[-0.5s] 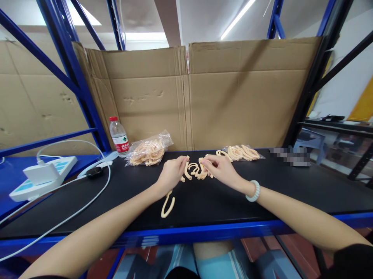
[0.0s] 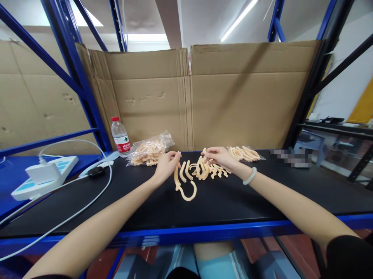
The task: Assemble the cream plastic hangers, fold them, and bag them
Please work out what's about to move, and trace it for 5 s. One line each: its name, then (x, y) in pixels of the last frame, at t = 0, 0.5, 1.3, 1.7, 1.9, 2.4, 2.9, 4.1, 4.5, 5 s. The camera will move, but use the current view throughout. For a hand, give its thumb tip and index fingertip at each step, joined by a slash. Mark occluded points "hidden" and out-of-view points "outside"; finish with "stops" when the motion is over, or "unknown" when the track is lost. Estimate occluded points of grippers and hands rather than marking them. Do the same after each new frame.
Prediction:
cream plastic hanger hook: (189, 194) (197, 192) (199, 178) (200, 176) (200, 176) (203, 177) hidden hidden hidden hidden
cream plastic hanger arm: (177, 174) (180, 174) (185, 168) (179, 160) (178, 162) (181, 161) (188, 166) hidden hidden hidden
cream plastic hanger arm: (202, 159) (213, 159) hidden hidden hidden hidden hidden hidden hidden hidden
left hand: (181, 153)/(181, 158) (183, 155)/(183, 159) (181, 152)/(177, 153) (199, 176)/(198, 177) (198, 177)/(194, 178) (196, 175)/(195, 179) (186, 168)/(189, 170) (192, 175)/(192, 168) (197, 175)/(201, 166) (194, 168)/(196, 157)
right hand: (202, 154)/(204, 157) (219, 161)/(217, 160) (197, 182)/(203, 180) (199, 179)/(203, 177) (198, 179)/(202, 178) (198, 180)/(205, 182) (210, 157)/(207, 162) (212, 160)/(204, 157) (207, 174)/(200, 164) (213, 152)/(217, 154)

